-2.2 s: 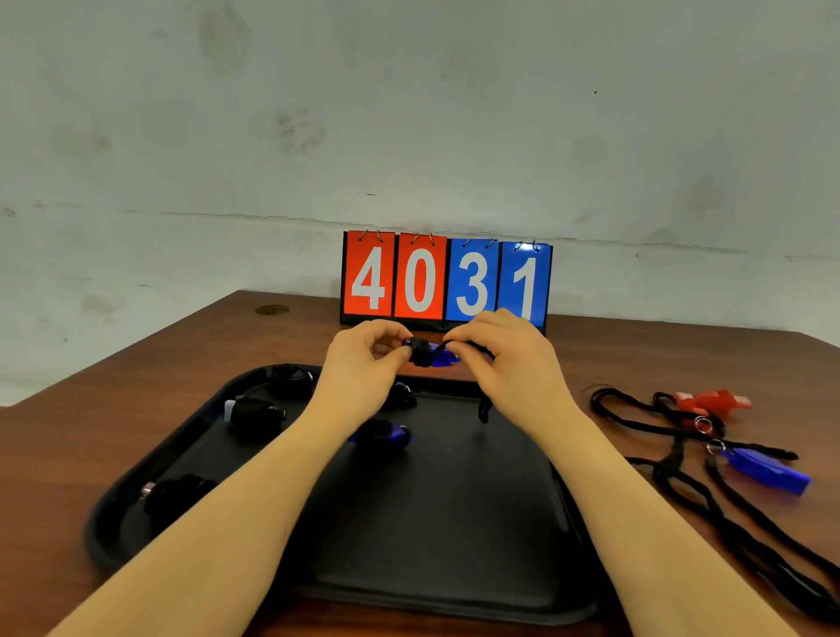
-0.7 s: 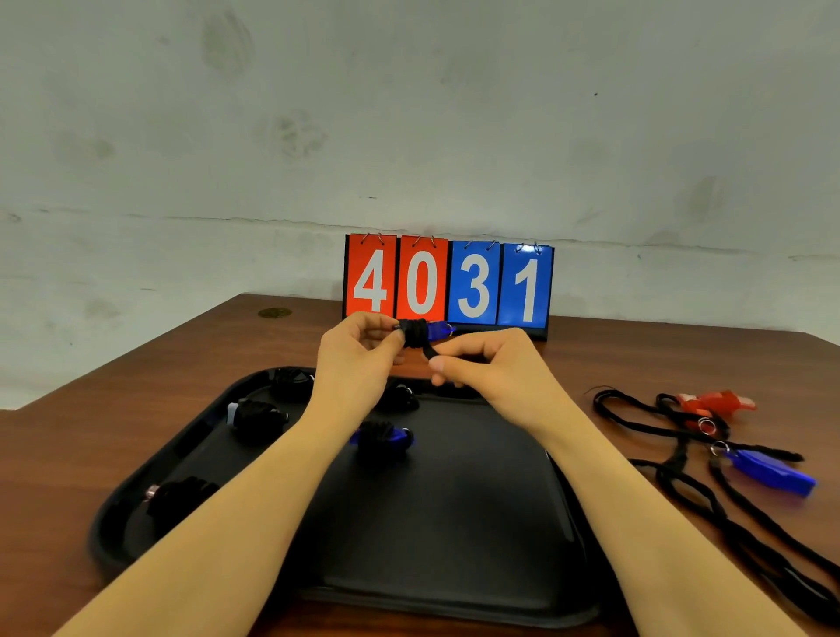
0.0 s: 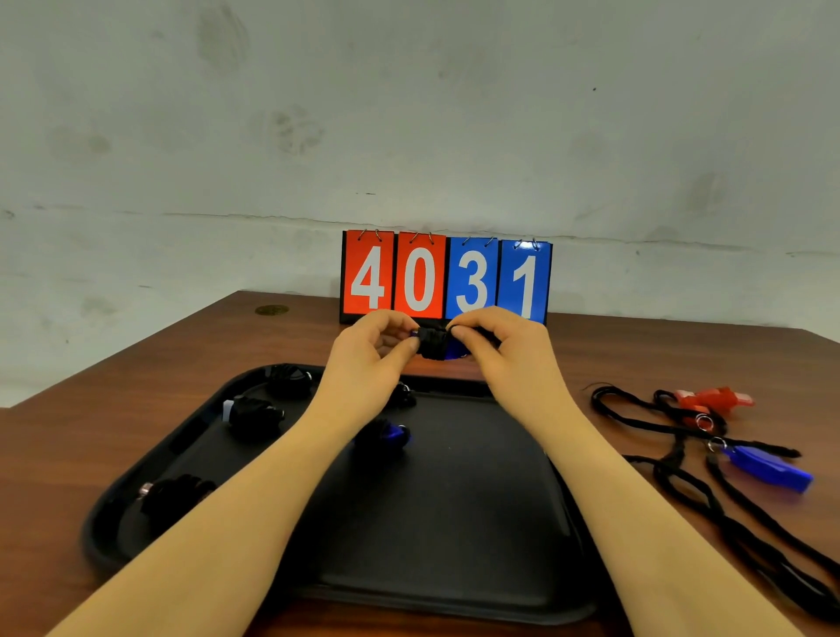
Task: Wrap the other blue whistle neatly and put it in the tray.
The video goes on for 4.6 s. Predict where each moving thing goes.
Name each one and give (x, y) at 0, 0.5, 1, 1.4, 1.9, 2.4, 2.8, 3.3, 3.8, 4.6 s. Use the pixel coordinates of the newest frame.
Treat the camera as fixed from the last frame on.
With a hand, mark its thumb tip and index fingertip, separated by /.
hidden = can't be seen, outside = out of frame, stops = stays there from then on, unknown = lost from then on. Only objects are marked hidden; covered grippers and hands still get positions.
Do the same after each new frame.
blue whistle with black lanyard: (438, 343) (446, 349) (437, 329) (436, 329) (436, 339) (426, 343) (429, 338) (426, 342) (422, 350) (409, 352)
left hand: (415, 338)/(421, 324) (420, 343)/(427, 329) (411, 330)/(416, 314) (410, 335)/(414, 327) (438, 348)/(444, 315) (440, 357)/(431, 330) (440, 351)/(438, 314) (439, 351)/(435, 323) (440, 359)/(439, 334) (429, 344)/(430, 343)
right hand: (458, 323)/(446, 318) (467, 328)/(458, 318) (457, 338)/(444, 323) (450, 335)/(443, 321) (453, 334)/(446, 324) (445, 341)/(443, 339) (443, 336)/(446, 335) (444, 336)/(443, 324) (445, 341)/(438, 333) (432, 353)/(431, 345)

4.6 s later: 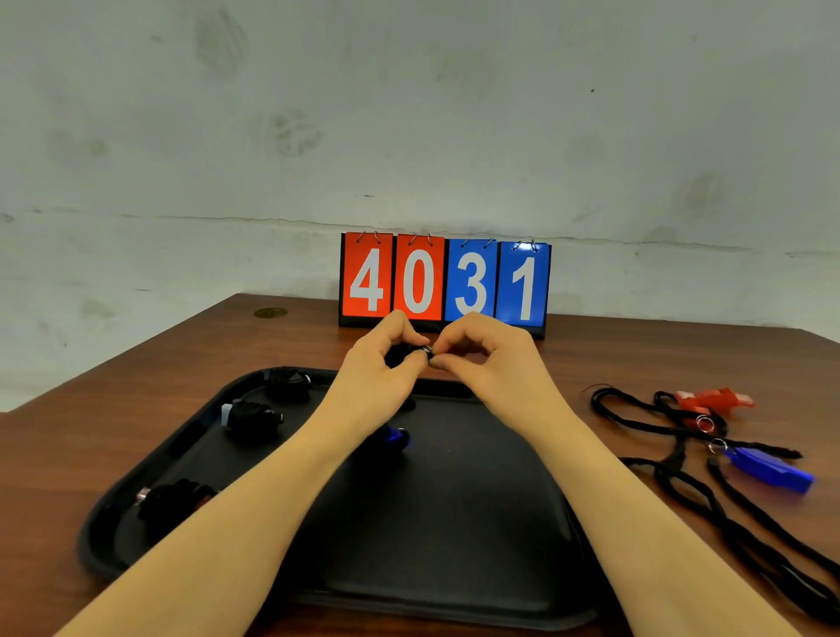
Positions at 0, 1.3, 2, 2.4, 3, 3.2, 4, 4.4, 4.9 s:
blue whistle with black lanyard: (408, 355) (431, 368) (420, 356) (420, 354) (426, 335) (419, 347) (339, 546) (356, 545) (356, 545)
left hand: (428, 346)/(429, 345) (452, 384)/(449, 346) (441, 364)/(417, 330) (445, 362)/(422, 328) (443, 341)/(428, 314) (430, 358)/(424, 327) (360, 557)/(361, 494) (374, 514)/(364, 454) (560, 482)/(556, 466)
right hand: (431, 356)/(431, 347) (446, 369)/(451, 360) (441, 348)/(432, 338) (445, 348)/(445, 346) (448, 314)/(454, 315) (444, 326)/(453, 329) (382, 511)/(368, 516) (402, 489)/(387, 492) (619, 472)/(598, 464)

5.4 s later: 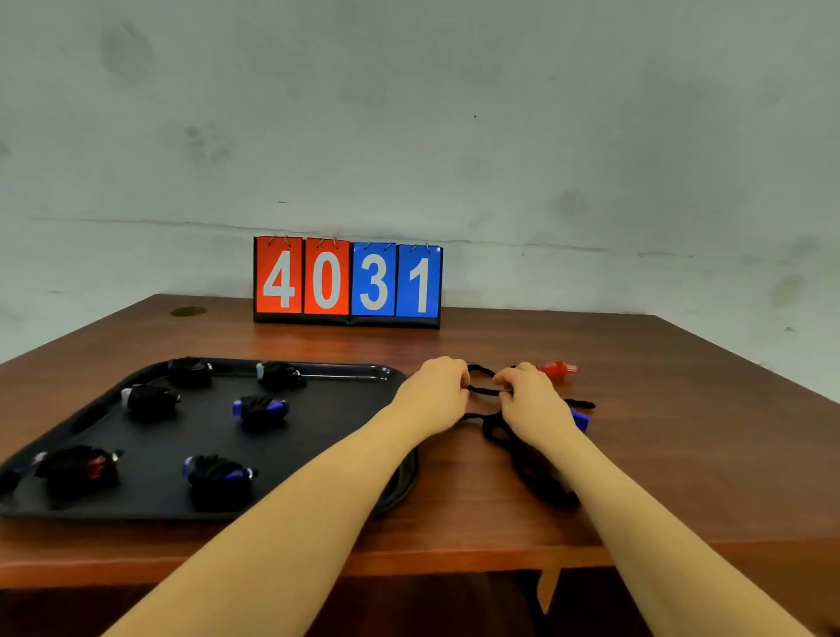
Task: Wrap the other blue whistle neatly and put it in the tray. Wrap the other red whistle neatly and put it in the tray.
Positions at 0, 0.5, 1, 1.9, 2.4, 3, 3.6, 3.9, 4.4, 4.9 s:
red whistle with black lanyard: (543, 373) (534, 372) (520, 380) (441, 371) (396, 366) (332, 335) (322, 321) (318, 314) (330, 316) (325, 326)
left hand: (466, 384)/(470, 376) (465, 377)/(469, 382) (404, 332)/(410, 331) (358, 358)/(354, 362) (359, 346)/(356, 319) (340, 322)/(339, 325) (317, 319)/(312, 293) (296, 311)/(300, 292) (296, 321)/(299, 309) (304, 330)/(301, 322)
right hand: (504, 387)/(491, 372) (488, 377)/(483, 373) (448, 386)/(443, 360) (429, 355)/(412, 350) (386, 298)/(367, 288) (402, 292)/(386, 277) (382, 311)/(381, 313) (386, 296)/(381, 295) (387, 311)/(385, 303) (302, 349)/(294, 341)

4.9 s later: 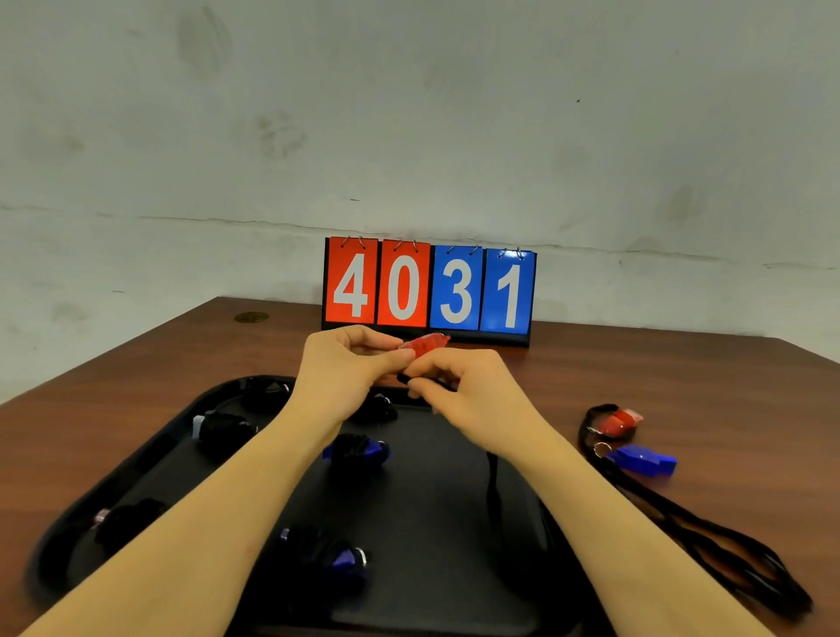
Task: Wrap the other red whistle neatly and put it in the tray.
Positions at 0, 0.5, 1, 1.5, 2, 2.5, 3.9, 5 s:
red whistle with black lanyard: (424, 345) (445, 383) (466, 387) (434, 333) (416, 348) (452, 379) (415, 349) (461, 388)
left hand: (410, 353)/(404, 343) (428, 379)/(436, 359) (435, 384)/(440, 364) (405, 342)/(403, 325) (401, 354)/(399, 338) (425, 371)/(428, 353) (399, 352)/(400, 341) (439, 388)/(444, 378)
right hand: (409, 378)/(396, 366) (437, 356)/(429, 347) (458, 345)/(454, 336) (421, 371)/(416, 372) (429, 351)/(417, 347) (456, 334)/(447, 334) (439, 344)/(431, 339) (459, 348)/(454, 343)

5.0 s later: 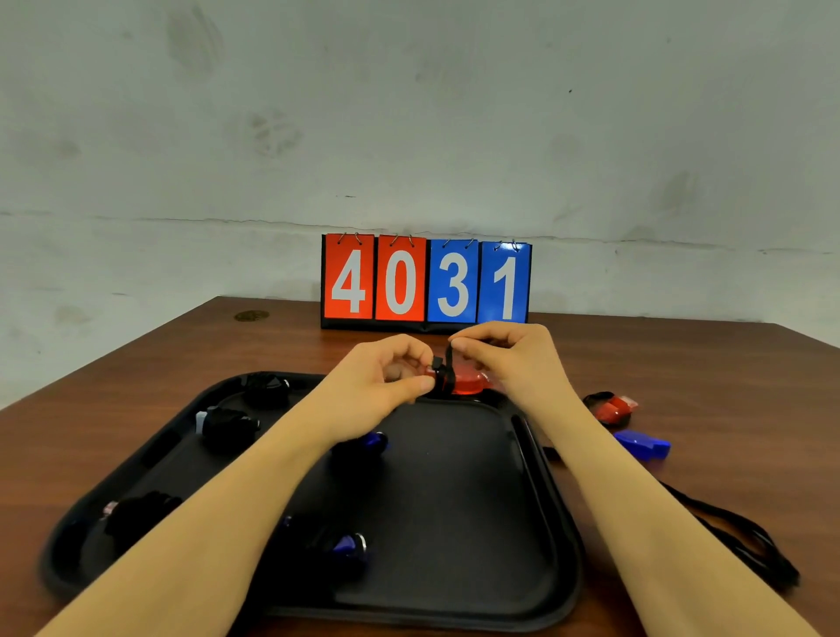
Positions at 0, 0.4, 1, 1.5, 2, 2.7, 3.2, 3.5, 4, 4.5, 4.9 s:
red whistle with black lanyard: (457, 378) (432, 336) (413, 343) (436, 363) (453, 368) (422, 340) (408, 359) (420, 375) (446, 372) (434, 339) (431, 337)
left hand: (435, 379)/(440, 369) (407, 341)/(411, 334) (397, 345)/(400, 336) (417, 364)/(421, 352) (429, 368)/(434, 358) (398, 344)/(401, 335) (386, 355)/(389, 342) (403, 369)/(408, 360) (424, 372)/(429, 363) (411, 349)/(418, 339) (411, 349)/(414, 337)
right hand: (454, 339)/(449, 334) (429, 363)/(420, 368) (438, 340)/(431, 340) (447, 337)/(438, 331) (459, 338)/(451, 333) (426, 366)/(416, 373) (431, 369)/(415, 362) (449, 351)/(432, 338) (458, 345)/(450, 337) (449, 343)/(441, 335) (443, 340)/(437, 334)

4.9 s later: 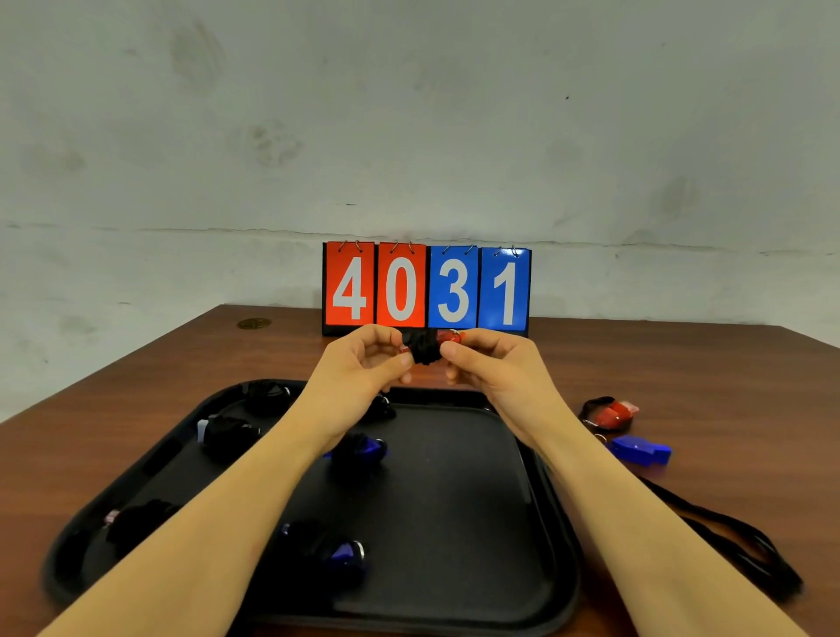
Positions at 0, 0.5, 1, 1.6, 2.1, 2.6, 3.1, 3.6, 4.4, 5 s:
red whistle with black lanyard: (429, 344) (425, 358) (419, 359) (415, 359) (414, 365) (403, 362) (401, 365) stops
left hand: (410, 356)/(412, 344) (424, 368)/(424, 337) (428, 370)/(424, 335) (426, 371)/(419, 345) (431, 377)/(423, 355) (417, 359)/(415, 347) (404, 351)/(408, 346) (413, 358)/(410, 354) (425, 371)/(424, 359) (422, 365)/(420, 356)
right hand: (441, 347)/(435, 341) (436, 358)/(431, 346) (436, 361)/(436, 355) (430, 362)/(431, 344) (441, 355)/(434, 349) (428, 360)/(421, 354) (419, 363)/(412, 356) (420, 366)/(413, 360) (423, 381)/(425, 371) (422, 375)/(420, 365)

